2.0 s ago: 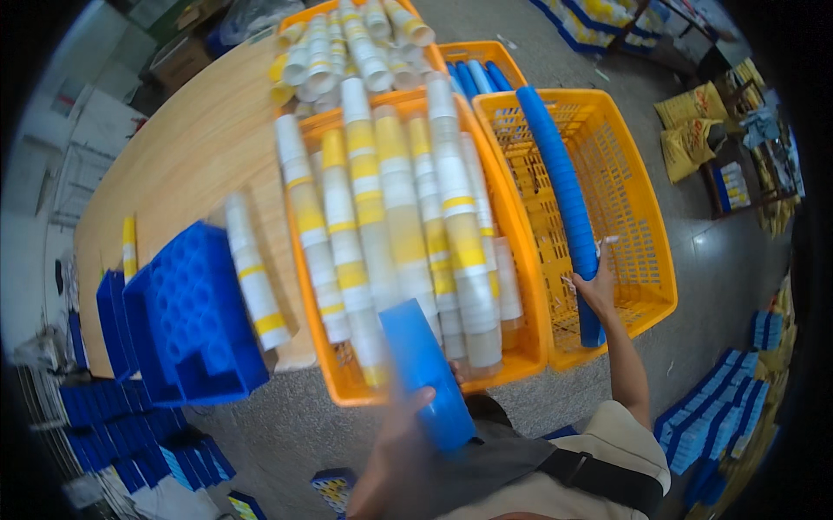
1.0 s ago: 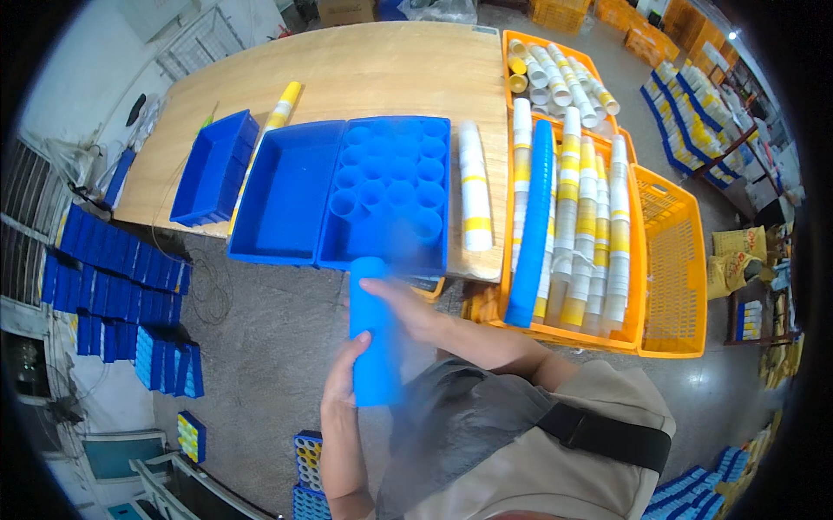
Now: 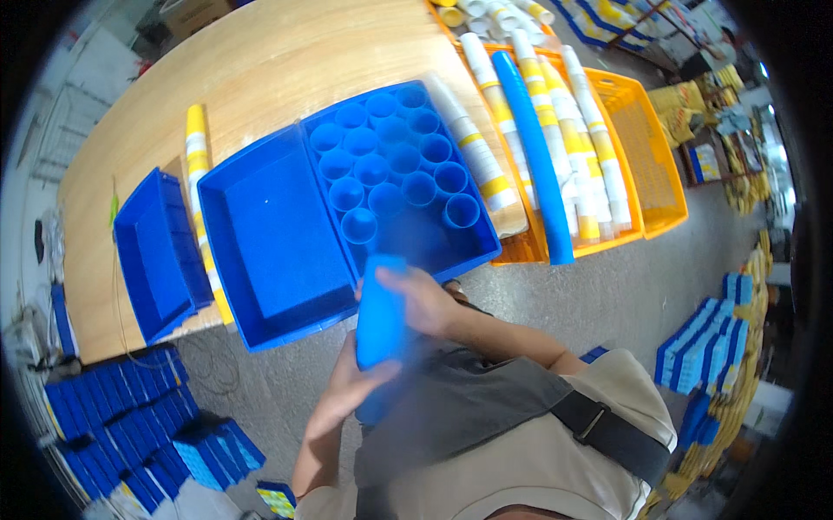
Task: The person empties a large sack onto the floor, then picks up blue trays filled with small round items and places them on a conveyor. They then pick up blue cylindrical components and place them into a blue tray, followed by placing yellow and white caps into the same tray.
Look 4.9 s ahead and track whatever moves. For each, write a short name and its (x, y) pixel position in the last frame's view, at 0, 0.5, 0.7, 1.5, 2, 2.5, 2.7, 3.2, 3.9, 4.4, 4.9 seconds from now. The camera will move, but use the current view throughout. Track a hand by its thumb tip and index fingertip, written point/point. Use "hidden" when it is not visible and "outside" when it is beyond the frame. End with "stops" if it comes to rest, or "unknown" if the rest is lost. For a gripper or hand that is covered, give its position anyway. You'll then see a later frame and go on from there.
short stack of blue cups: (381, 331) (394, 328) (399, 333) (397, 360) (350, 347) (407, 373) (374, 361) (415, 353) (353, 332) (330, 369) (375, 286)
blue cup: hidden hidden hidden (471, 232) (376, 261) stops
blue cup: hidden hidden hidden hidden hidden (454, 300) (522, 206) (475, 240) stops
blue cup: hidden hidden hidden hidden hidden hidden hidden hidden (451, 240) (457, 251) (422, 254)
left hand: (399, 368)/(371, 330) (401, 377)/(373, 321) (412, 377)/(353, 328) (399, 378)/(356, 343) (345, 375)/(349, 344) (395, 413)/(378, 352) (386, 398)/(357, 350) (398, 386)/(386, 336) (309, 354)/(307, 368) (313, 379)/(317, 381) (365, 277)/(349, 288)
right hand: (389, 270)/(374, 271) (388, 308)/(379, 288) (384, 314)/(387, 280) (453, 220)/(452, 210) (394, 237)/(374, 255) (485, 299)/(476, 285) (513, 235)/(518, 194) (448, 323)/(433, 294) (450, 269)/(460, 219) (469, 260)/(466, 234) (414, 272)/(425, 223)

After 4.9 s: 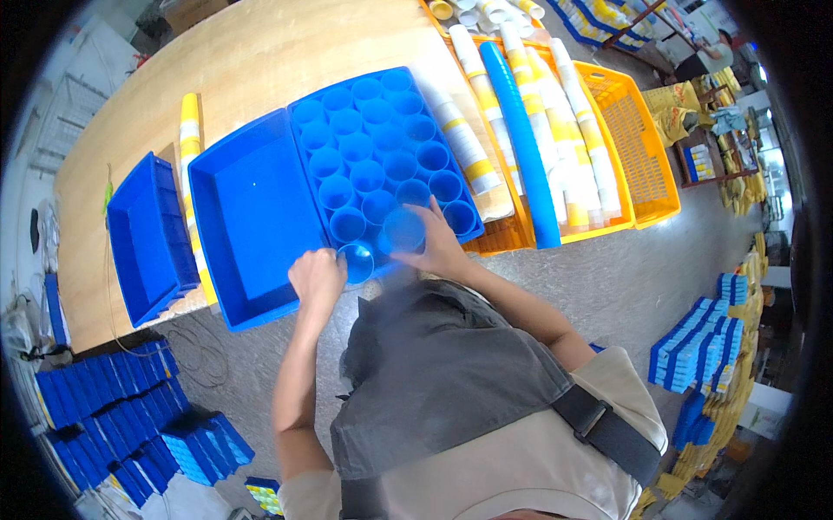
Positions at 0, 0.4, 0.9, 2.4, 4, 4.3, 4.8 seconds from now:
blue tray of dark blue cups: (381, 169) (381, 169) (384, 170) (506, 465) (585, 438) stops
left hand: (347, 256)/(331, 267) (331, 295)/(325, 298) (397, 229)/(398, 233) (527, 440)/(526, 433) (575, 420)/(574, 418) (558, 441)/(558, 438) (479, 451)/(484, 447)
right hand: (396, 250)/(406, 201) (368, 292)/(344, 241) (444, 171)/(447, 151) outside outside outside (473, 433)/(468, 428)

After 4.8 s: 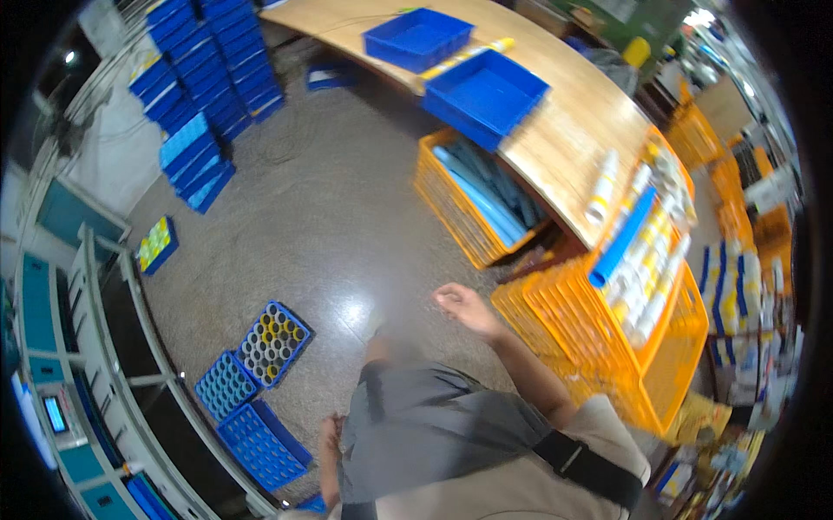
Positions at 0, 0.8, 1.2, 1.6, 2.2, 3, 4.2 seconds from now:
left hand: (332, 415)/(339, 417) (319, 288)/(321, 292) (388, 350)/(395, 350) (321, 364)/(325, 360) (284, 347)/(289, 344) (153, 294)/(155, 301) (173, 408)/(179, 409)
right hand: (438, 299)/(435, 298) (365, 159)/(367, 162) (283, 180)/(286, 179) (234, 261)/(237, 262) (222, 252)/(226, 250) (180, 240)/(186, 236) (28, 335)/(29, 336)

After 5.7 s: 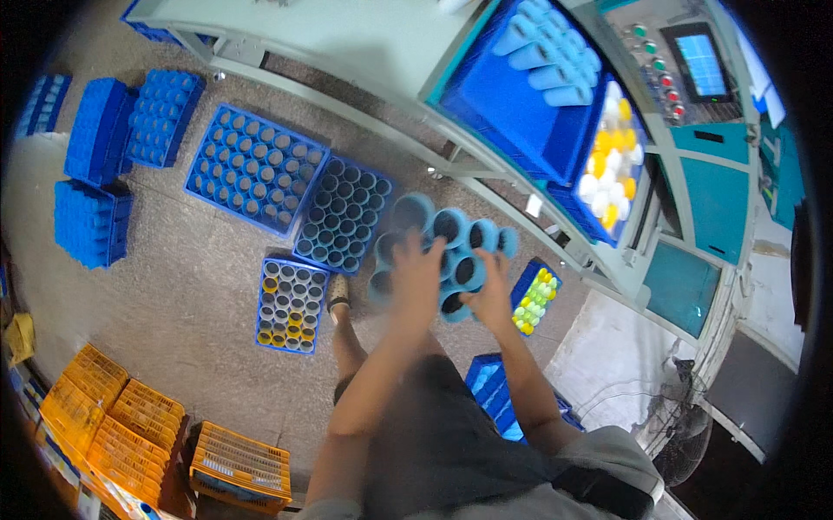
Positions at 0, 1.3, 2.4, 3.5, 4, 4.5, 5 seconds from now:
bunch of light blue filled cups: (440, 257) (338, 237) stops
bunch of light blue filled cups: (553, 49) (553, 49) (586, 139) (355, 192) (365, 192) stops
blue tray of filled white and yellow cups: (608, 162) (608, 162) (608, 162) (608, 162) (608, 162) (603, 167) (557, 257)
left hand: (426, 269)/(439, 241) (451, 167)/(454, 148) (586, 167)/(601, 136) (337, 199)/(350, 177) (355, 289)/(350, 278) (419, 277)/(415, 263) (546, 247)/(536, 217)
right hand: (465, 292)/(476, 250) (476, 224)/(488, 200) (598, 218)/(624, 167) (365, 216)/(370, 190) (489, 248)/(492, 241) (615, 234)/(598, 224) (542, 333)/(531, 323)

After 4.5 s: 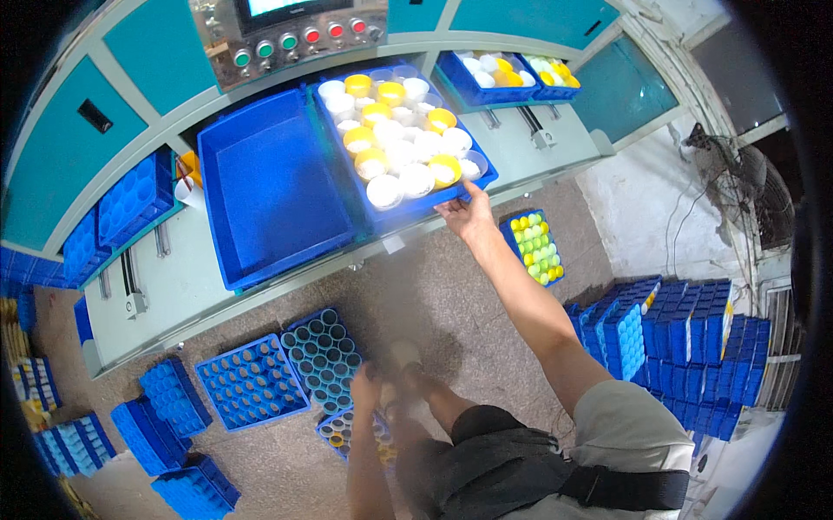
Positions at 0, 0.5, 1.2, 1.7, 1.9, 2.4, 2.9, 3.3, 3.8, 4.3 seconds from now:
blue tray of filled white and yellow cups: (401, 140) (454, 255) (454, 363) (431, 322) stops
plain blue tray: (273, 186) (273, 186) (273, 186) (273, 186) (273, 186) (273, 193) (459, 370) (600, 498) outside outside
left hand: (380, 373)/(371, 366) (411, 277)/(384, 262) (425, 374)/(412, 371) (400, 339)/(392, 336) (371, 322)/(372, 320) (245, 238)/(254, 244) (406, 458)/(400, 440) (577, 513)/(575, 501) (592, 468)/(587, 464) (613, 426)/(605, 425)
right hand: (465, 178)/(451, 185) (502, 324)/(492, 320) (480, 401)/(479, 405) (456, 363)/(455, 365) (474, 391)/(471, 391) (499, 463)/(495, 461) (506, 466)/(500, 455) outside outside outside

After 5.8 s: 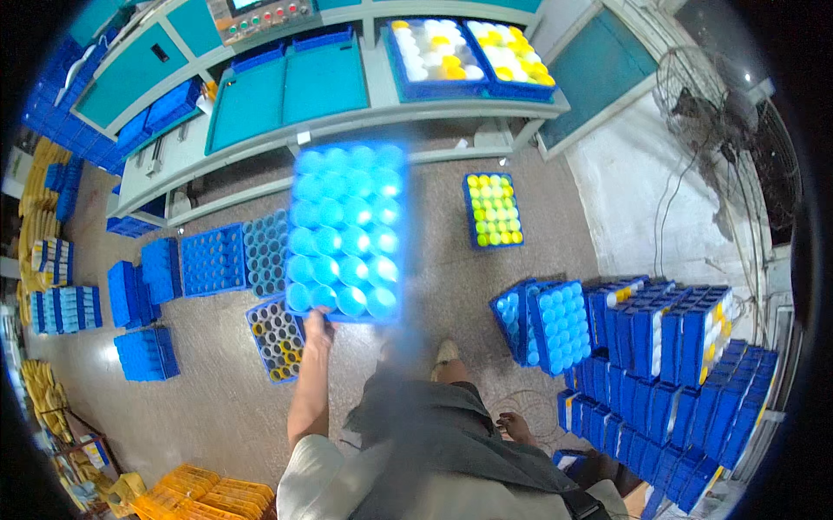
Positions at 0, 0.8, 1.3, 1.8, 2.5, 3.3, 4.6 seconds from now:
blue tray of light blue cups: (346, 231) (225, 123) (259, 87) hidden hidden hidden hidden
blue tray of empty white and yellow cups: (746, 418) (746, 418) (746, 418) (746, 418) (746, 418) (752, 408) (596, 468)
left hand: (326, 305)/(325, 299) (219, 156)/(213, 168) (292, 167)/(293, 171) (447, 437)/(449, 430) (533, 412)/(529, 410) (764, 411)/(756, 391) (582, 463)/(584, 447)
right hand: (502, 416)/(499, 415) (436, 347)/(438, 344) (372, 408)/(382, 405) (371, 506)/(371, 506) outside outside outside

